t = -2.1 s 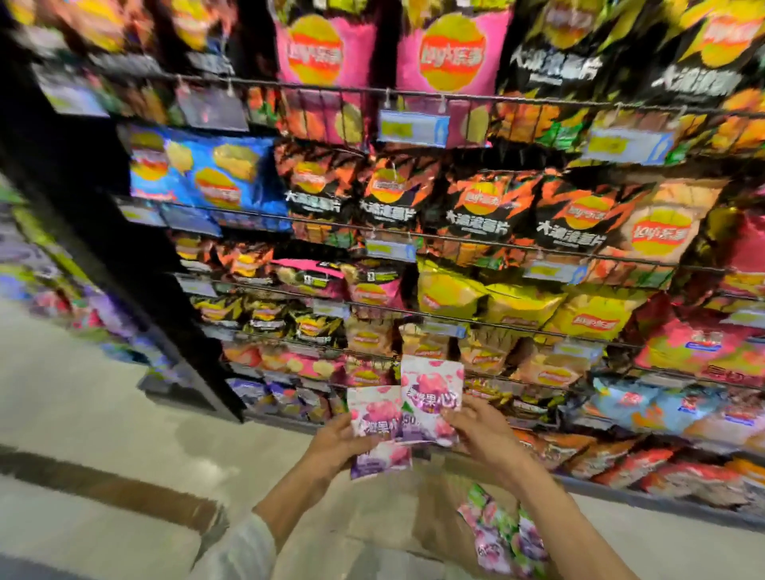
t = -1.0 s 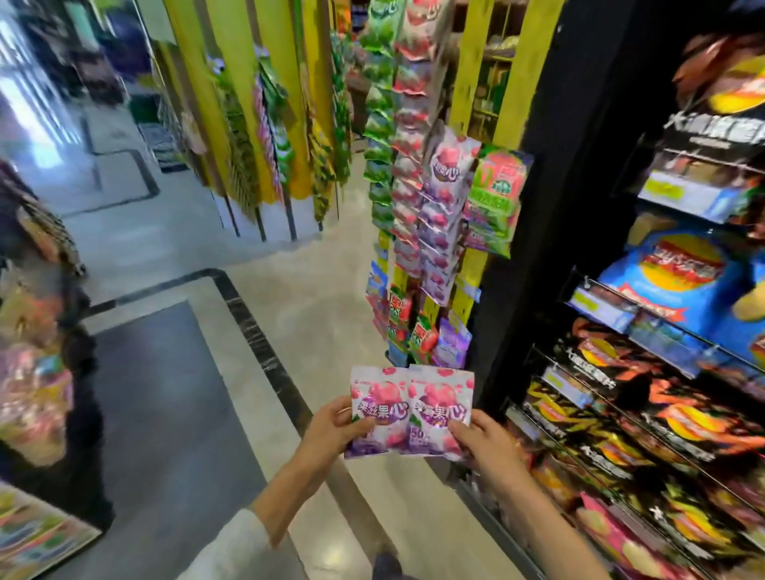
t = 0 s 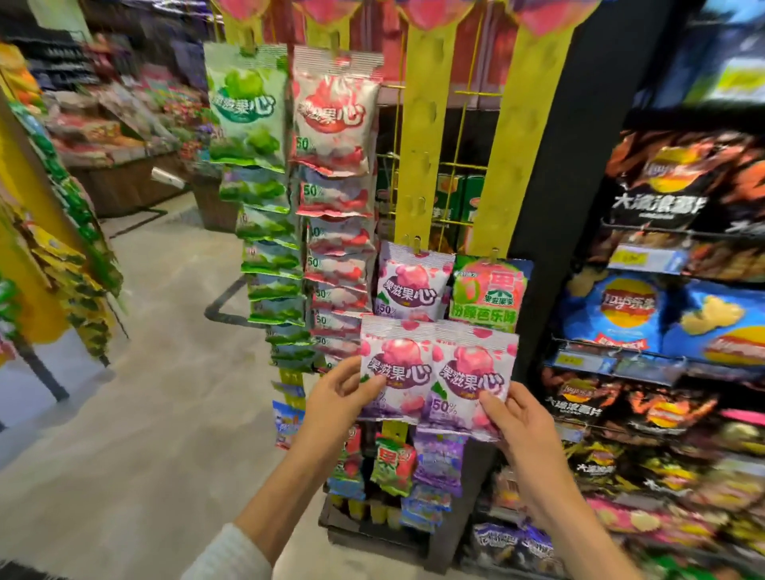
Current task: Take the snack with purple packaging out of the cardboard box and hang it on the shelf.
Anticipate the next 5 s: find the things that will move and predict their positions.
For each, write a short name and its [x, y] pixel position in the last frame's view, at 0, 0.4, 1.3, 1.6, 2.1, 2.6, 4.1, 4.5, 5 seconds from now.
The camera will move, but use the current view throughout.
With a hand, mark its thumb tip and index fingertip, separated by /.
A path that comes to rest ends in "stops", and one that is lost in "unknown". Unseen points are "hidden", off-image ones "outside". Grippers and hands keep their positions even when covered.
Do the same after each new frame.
purple grape candy packet: [396, 370] [408, 248] [395, 247] stops
purple grape candy packet: [471, 378] [493, 330] [470, 319] [447, 293] [422, 182] [412, 221] [417, 208] [414, 206] [415, 194]
left hand: [388, 376]/[374, 355] [403, 254]/[386, 239] [392, 297]/[387, 270] [417, 306]/[419, 270] [394, 198]/[391, 164] [390, 238]/[389, 206] [392, 222]/[397, 190] [391, 217]/[396, 187] [396, 202]/[399, 174]
right hand: [479, 389]/[476, 376] [502, 347]/[499, 332] [479, 326]/[481, 318] [455, 300]/[458, 294] [433, 203]/[448, 160] [426, 237]/[436, 199] [437, 176]/[436, 153] [438, 184]/[438, 155] [440, 176]/[440, 146]

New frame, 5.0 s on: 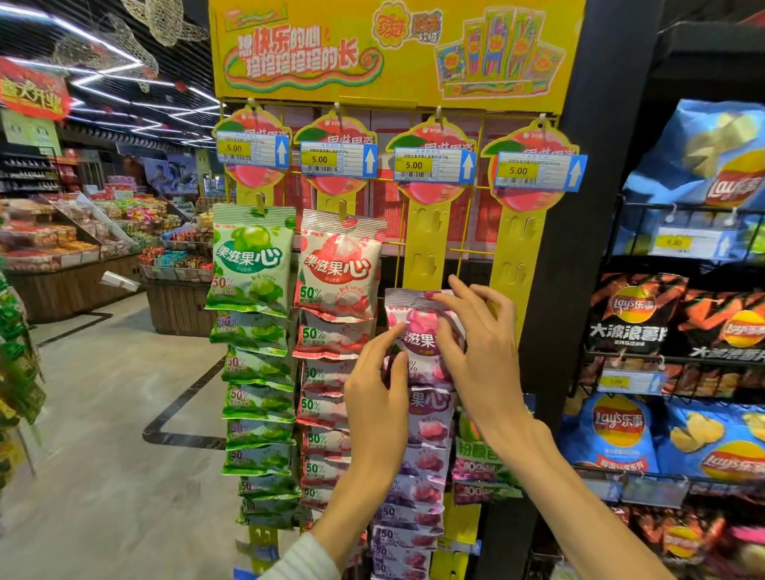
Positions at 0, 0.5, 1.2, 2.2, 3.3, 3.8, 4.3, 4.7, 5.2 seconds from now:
purple grape candy packet: [421, 338] [414, 345] [419, 357] stops
left hand: [405, 349]/[405, 322] [398, 358]/[398, 327] [388, 425]/[398, 365] outside outside unknown
right hand: [444, 321]/[441, 294] [434, 337]/[437, 300] [440, 409]/[444, 365] outside outside outside outside outside outside

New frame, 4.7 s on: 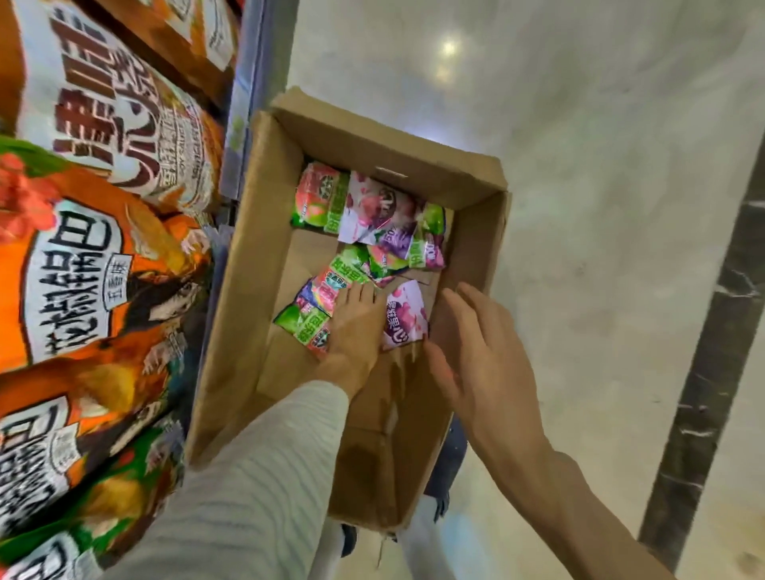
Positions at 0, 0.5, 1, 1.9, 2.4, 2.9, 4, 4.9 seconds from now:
purple grape candy packet: [403, 315] [334, 339] [309, 350] hidden hidden hidden hidden hidden
purple grape candy packet: [377, 212] [377, 212] [376, 261] hidden hidden hidden hidden hidden
left hand: [374, 340]/[378, 305] [330, 363]/[317, 334] [312, 370]/[299, 344] unknown
right hand: [432, 341]/[453, 294] [378, 255]/[391, 214] [381, 261]/[398, 251] unknown

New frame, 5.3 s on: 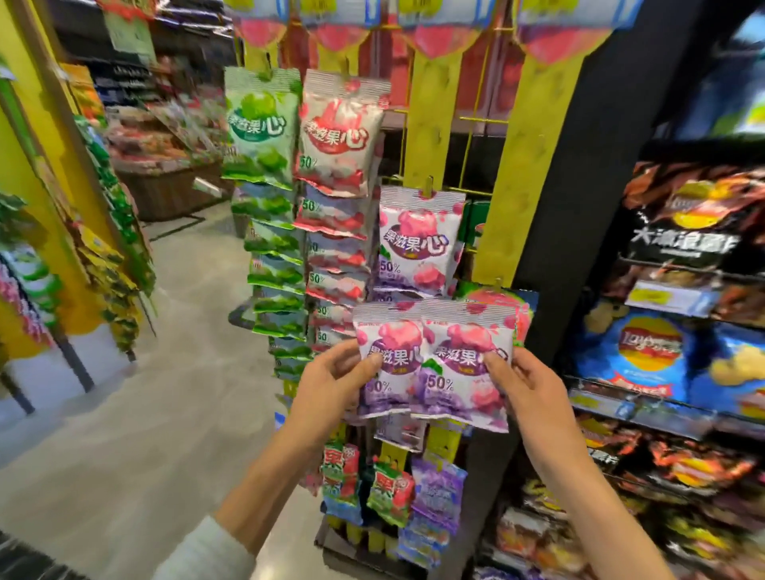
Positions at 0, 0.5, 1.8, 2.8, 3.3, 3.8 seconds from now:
purple grape candy packet: [388, 359] [425, 230] stops
purple grape candy packet: [465, 365] [504, 269] [456, 232] [428, 137] [424, 145] [424, 145]
left hand: [380, 353]/[367, 336] [402, 218]/[400, 212] [422, 228]/[416, 181] [407, 145]/[394, 101] [387, 205]/[380, 153] [410, 343]/[409, 295]
right hand: [488, 357]/[477, 356] [533, 267]/[519, 265] [477, 219]/[472, 217] [447, 136]/[471, 95] [445, 197]/[469, 130] [476, 347]/[502, 289]

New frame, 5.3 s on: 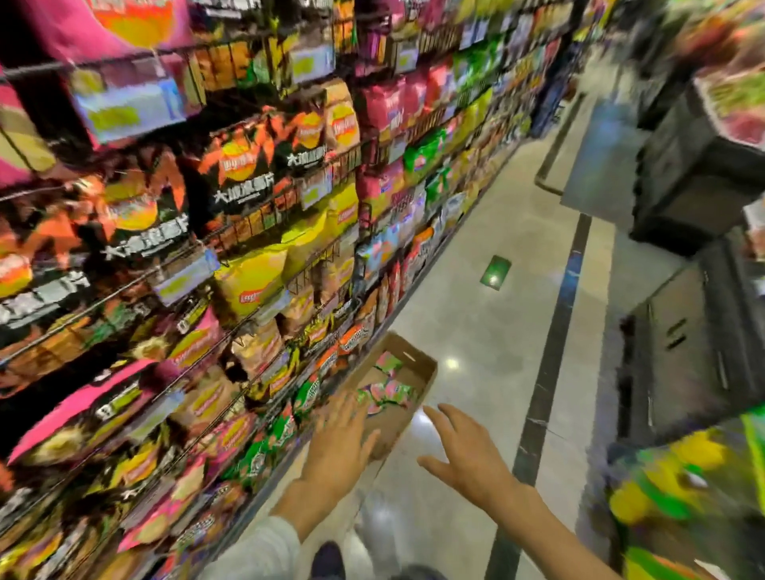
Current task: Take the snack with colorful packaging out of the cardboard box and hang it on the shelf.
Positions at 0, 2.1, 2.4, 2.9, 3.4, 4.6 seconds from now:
green and pink guava candy packet: [403, 393] [396, 393] [398, 383] [399, 380] [397, 382] [411, 334]
green and pink guava candy packet: [381, 392] [381, 392] [381, 392] [376, 394] [375, 395] [379, 352]
left hand: [378, 426]/[364, 412] [364, 391]/[362, 382] [375, 392]/[371, 396] [364, 386]/[362, 385] [379, 391]/[366, 399] [382, 348]/[380, 341]
right hand: [417, 455]/[426, 401] [405, 394]/[407, 393] [402, 389]/[405, 389] [401, 386]/[405, 385] [399, 389]/[404, 387] [414, 344]/[413, 342]

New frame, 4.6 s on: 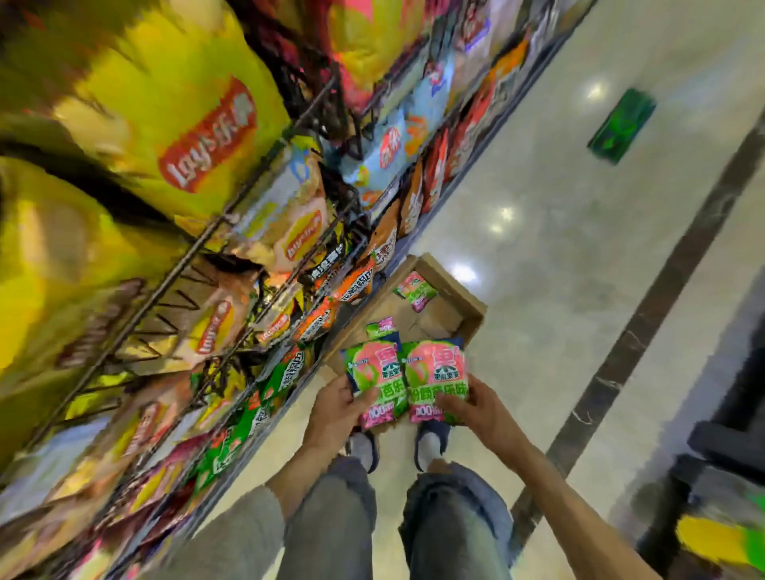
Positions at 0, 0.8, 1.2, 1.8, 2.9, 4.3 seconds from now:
green and pink guava candy packet: [435, 379] outside outside hidden hidden hidden
green and pink guava candy packet: [375, 380] outside hidden hidden hidden hidden
left hand: [376, 396]/[375, 377] outside outside unknown
right hand: [440, 398]/[438, 384] outside outside unknown

